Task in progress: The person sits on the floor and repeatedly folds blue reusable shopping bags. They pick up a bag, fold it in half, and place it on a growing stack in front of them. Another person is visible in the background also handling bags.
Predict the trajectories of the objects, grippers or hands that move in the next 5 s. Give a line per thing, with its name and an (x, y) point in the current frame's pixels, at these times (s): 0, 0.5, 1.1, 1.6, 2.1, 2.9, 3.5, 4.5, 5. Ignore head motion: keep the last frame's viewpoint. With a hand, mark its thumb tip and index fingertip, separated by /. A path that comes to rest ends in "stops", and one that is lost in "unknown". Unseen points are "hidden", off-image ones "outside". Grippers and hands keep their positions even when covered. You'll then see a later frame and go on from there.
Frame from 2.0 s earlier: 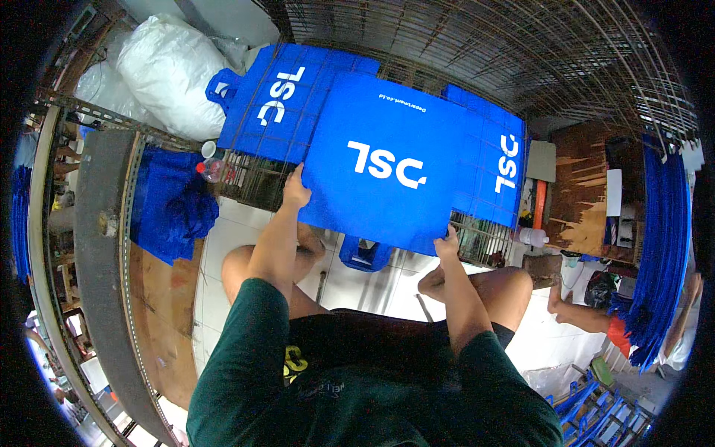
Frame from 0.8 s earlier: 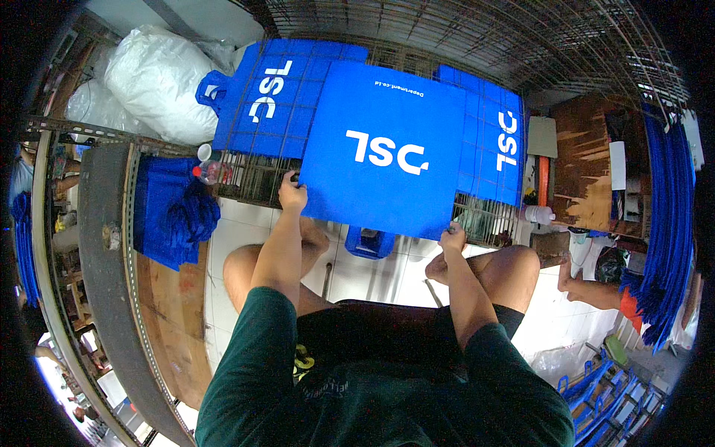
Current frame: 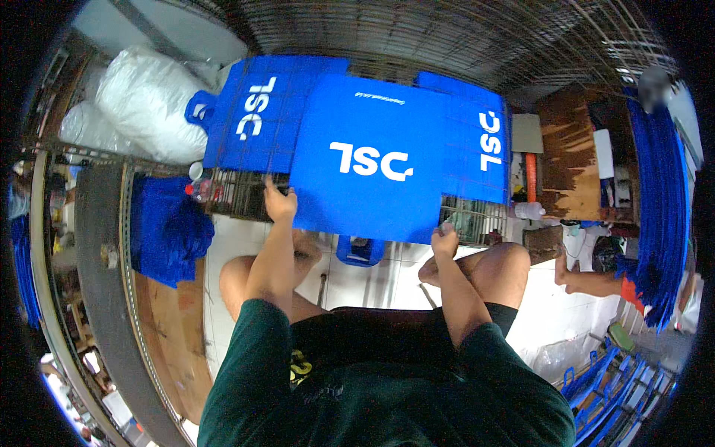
blue DSL tote bag: hidden hidden hidden hidden hidden (532, 222) (532, 115) (472, 138) (471, 138)
left hand: (291, 190)/(269, 177) (382, 244)/(378, 214) (360, 287)/(355, 269) (385, 285)/(374, 266) (482, 271)/(516, 246) (369, 228)/(364, 184) (488, 90)/(477, 66) (411, 177)/(402, 165) (410, 178)/(402, 171)
right hand: (436, 233)/(442, 226) (658, 211)/(667, 207) unknown

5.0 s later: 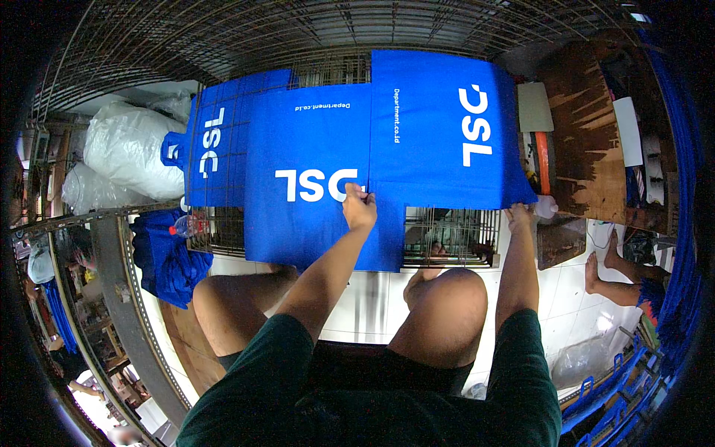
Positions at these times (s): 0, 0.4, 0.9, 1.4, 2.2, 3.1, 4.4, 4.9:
left hand: (372, 195)/(359, 189) (371, 197)/(359, 189) (373, 206)/(358, 197) (361, 348)/(347, 329) (367, 333)/(356, 313) (370, 337)/(360, 316) (343, 322)/(331, 311) (334, 320)/(323, 310)
right hand: (516, 202)/(527, 201) (514, 203)/(526, 203) (518, 206)/(533, 204) (518, 276)/(536, 265) (444, 398)/(463, 374) (441, 398)/(460, 372) unknown

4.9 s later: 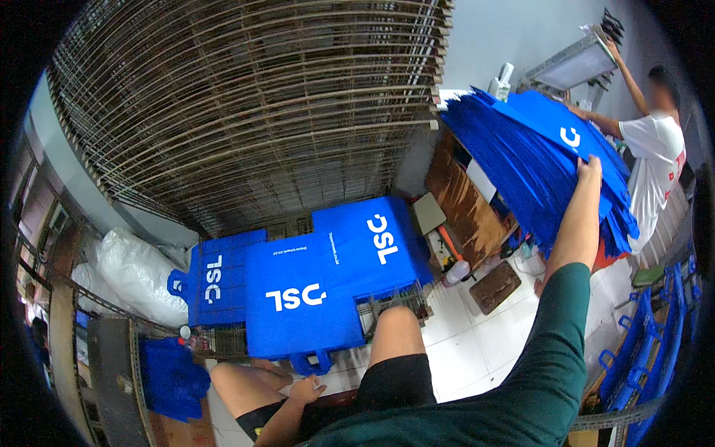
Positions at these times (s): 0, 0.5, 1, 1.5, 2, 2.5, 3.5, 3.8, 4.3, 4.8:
blue DSL tote bag: (555, 129) (547, 128) (499, 132) (494, 253) (199, 300) (169, 300) (186, 281) (202, 292) stops
left hand: (317, 393)/(307, 390) (326, 367)/(316, 366) (434, 281)/(488, 308) (321, 244)/(352, 238) (167, 289)/(176, 276) (128, 278)/(135, 276) (178, 317)/(180, 317) (199, 327)/(193, 329) (205, 328)/(188, 331) (204, 329)/(189, 335)
right hand: (575, 162)/(570, 169) (579, 97)/(585, 99) (606, 74)/(603, 73) (479, 315)/(456, 311) (373, 331)/(322, 346) (238, 279)/(227, 259) (233, 295)/(230, 279) (251, 304)/(249, 290) (258, 307)/(260, 301) (262, 315)/(261, 313)

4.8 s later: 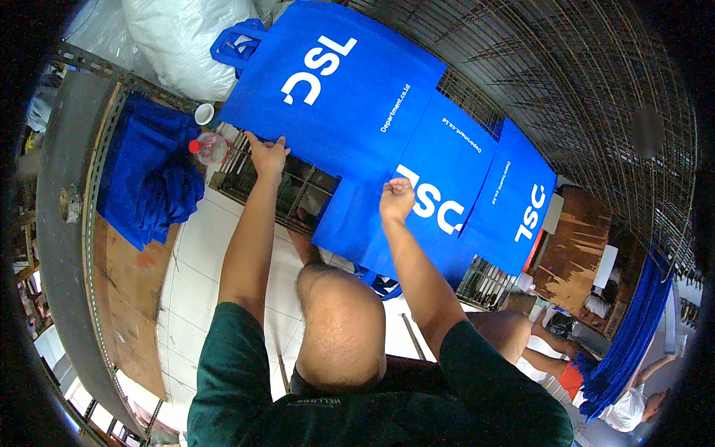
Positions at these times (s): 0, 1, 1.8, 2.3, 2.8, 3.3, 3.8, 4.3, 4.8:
blue DSL tote bag: (330, 89) (355, 90) stops
metal wire drying rack shelf: hidden (647, 162) (488, 215) (419, 188) (426, 173) stops
blue DSL tote bag: hidden (655, 340) (646, 312) (641, 346) (619, 415) (563, 392) (568, 418) (425, 391) (500, 276)
right hand: (388, 185)/(391, 183) (613, 381)/(613, 384) (618, 390)/(622, 389) unknown

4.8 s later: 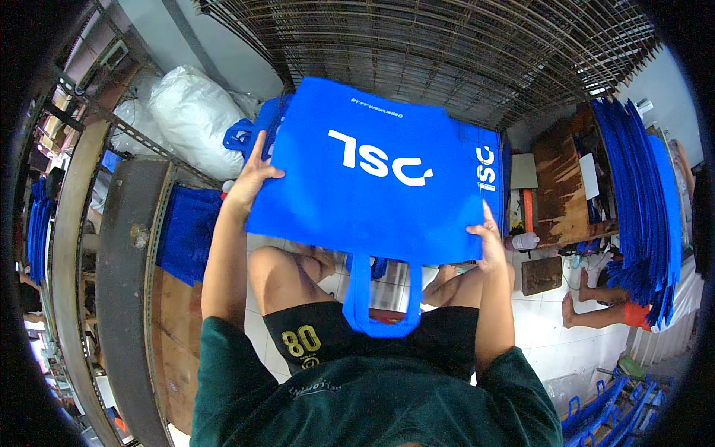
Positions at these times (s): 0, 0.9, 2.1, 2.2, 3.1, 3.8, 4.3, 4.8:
blue DSL tote bag: (374, 173) (384, 191) (382, 189) (386, 188) (388, 195) stops
blue DSL tote bag: hidden hidden hidden hidden (688, 189) (686, 201) (632, 222) (535, 150)
left hand: (283, 173)/(271, 132) (314, 213)/(318, 205) (313, 207)/(306, 194) (317, 198)/(309, 185) (354, 258)/(346, 240) (370, 247)/(363, 233) (438, 192)/(432, 180) (365, 178)/(362, 144)
right hand: (470, 231)/(475, 196) (435, 253)/(441, 247) (439, 246)/(443, 243) (445, 228)/(452, 224) unknown

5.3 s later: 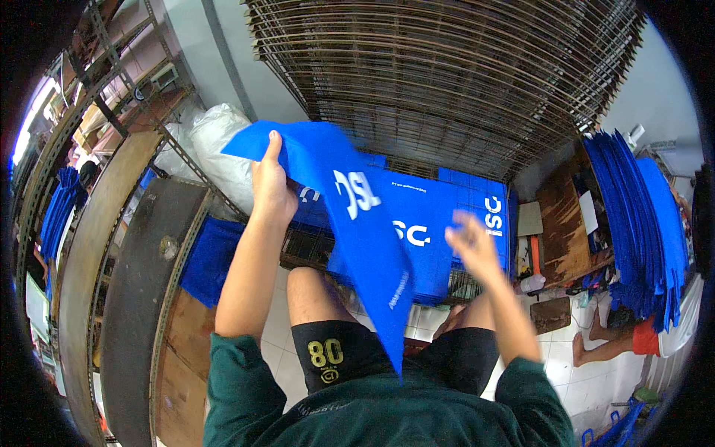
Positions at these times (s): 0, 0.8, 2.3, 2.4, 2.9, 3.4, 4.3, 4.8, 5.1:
blue DSL tote bag: (352, 207) (300, 192) (329, 192) (328, 191) (327, 191) (330, 184) stops
left hand: (276, 131)/(290, 130) (242, 120)/(249, 121) (286, 213)/(274, 210) (286, 213)/(274, 211) (287, 214)/(273, 213) (309, 263)/(295, 261) (322, 318)/(316, 305) (295, 238)/(286, 239) (277, 251)/(263, 255)
right hand: (448, 233)/(455, 217) (395, 201)/(391, 191) (368, 236)/(371, 235) (369, 237)/(372, 235) (368, 237)/(372, 235) (396, 253)/(399, 251) (565, 248)/(570, 240) (688, 281)/(683, 283) unknown

